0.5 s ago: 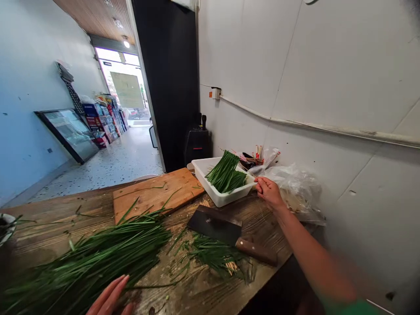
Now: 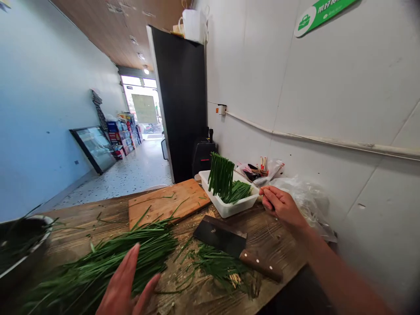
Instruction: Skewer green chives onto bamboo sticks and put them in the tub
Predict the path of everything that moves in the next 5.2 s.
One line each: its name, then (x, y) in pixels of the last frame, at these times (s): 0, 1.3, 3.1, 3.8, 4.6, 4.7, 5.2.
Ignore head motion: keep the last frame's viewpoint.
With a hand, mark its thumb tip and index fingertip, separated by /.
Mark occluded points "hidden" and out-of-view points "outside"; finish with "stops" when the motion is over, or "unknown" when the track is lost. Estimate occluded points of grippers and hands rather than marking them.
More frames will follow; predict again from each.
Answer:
skewer of green chives: (222, 174) (201, 205) hidden hidden hidden hidden hidden
large pile of long chives: (108, 262) (108, 262) (108, 262) (90, 297) (85, 297) (85, 296) (82, 289)
left hand: (154, 278)/(139, 245) (201, 226)/(202, 213) (120, 254)/(124, 232) outside outside outside outside/(79, 311)
right hand: (264, 191)/(259, 194) (229, 245)/(232, 213) (271, 304)/(267, 283) (132, 299)/(123, 266) (124, 304)/(118, 258) (126, 302)/(120, 260) outside/(115, 272)

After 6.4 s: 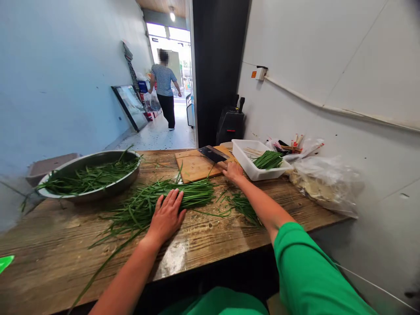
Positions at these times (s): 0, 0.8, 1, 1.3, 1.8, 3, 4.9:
small pile of chive trimmings: (244, 207) (244, 207) (248, 206) (248, 205) (257, 209) (235, 197) hidden
left hand: (184, 210)/(184, 193) (183, 212)/(184, 196) (184, 209)/(184, 193) (185, 209)/(183, 191) (250, 226)/(245, 189) (229, 195)/(227, 196) (207, 218)/(207, 216)
right hand: (223, 170)/(228, 168) (238, 188)/(241, 179) (256, 218)/(258, 194) (254, 217)/(258, 204) (253, 186)/(257, 189) unknown

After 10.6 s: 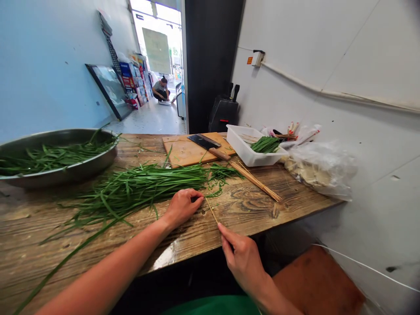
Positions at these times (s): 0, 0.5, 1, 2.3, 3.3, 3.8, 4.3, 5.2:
single chive leaf: hidden hidden hidden (201, 195) (198, 218) (200, 217) (203, 217) (200, 219)

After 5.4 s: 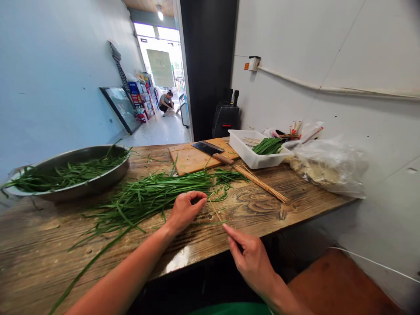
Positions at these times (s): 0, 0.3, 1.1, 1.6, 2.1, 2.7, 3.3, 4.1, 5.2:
single bamboo stick: (221, 221) (222, 220) (224, 225) (227, 225) (223, 219) (223, 218) (218, 212) hidden (150, 162)
single chive leaf: (207, 222) (207, 222) (208, 222) (209, 222) (215, 214) (210, 217) (216, 200) hidden hidden
left hand: (206, 200)/(207, 200) (206, 200)/(207, 199) (207, 199)/(207, 200) (207, 201)/(209, 201) (217, 215)/(221, 215) (212, 203)/(213, 202) (211, 205)/(211, 200) (195, 199)/(198, 198) (203, 212)/(204, 213)
right hand: (232, 240)/(221, 225) (232, 237)/(222, 223) (231, 237)/(223, 225) (232, 234)/(225, 226) (228, 224)/(222, 219) (227, 226)/(221, 221) (218, 211)/(212, 206) unknown

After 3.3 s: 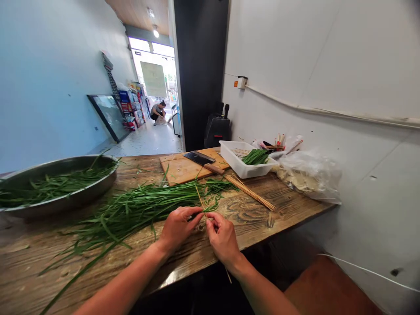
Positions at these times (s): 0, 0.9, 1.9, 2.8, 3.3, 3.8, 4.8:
bundle of bamboo sticks: (250, 192) (250, 192) (250, 192) (234, 193) (248, 199) stops
single bamboo stick: (209, 224) hidden (139, 173) stops
single bamboo stick: hidden hidden hidden hidden (234, 183) (220, 181) (224, 243)
left hand: (202, 216)/(202, 211) (186, 210)/(189, 210) (194, 224)/(195, 225) (195, 224)/(197, 226) (196, 223)/(198, 225) (199, 221)/(200, 221) (199, 217)/(200, 216)

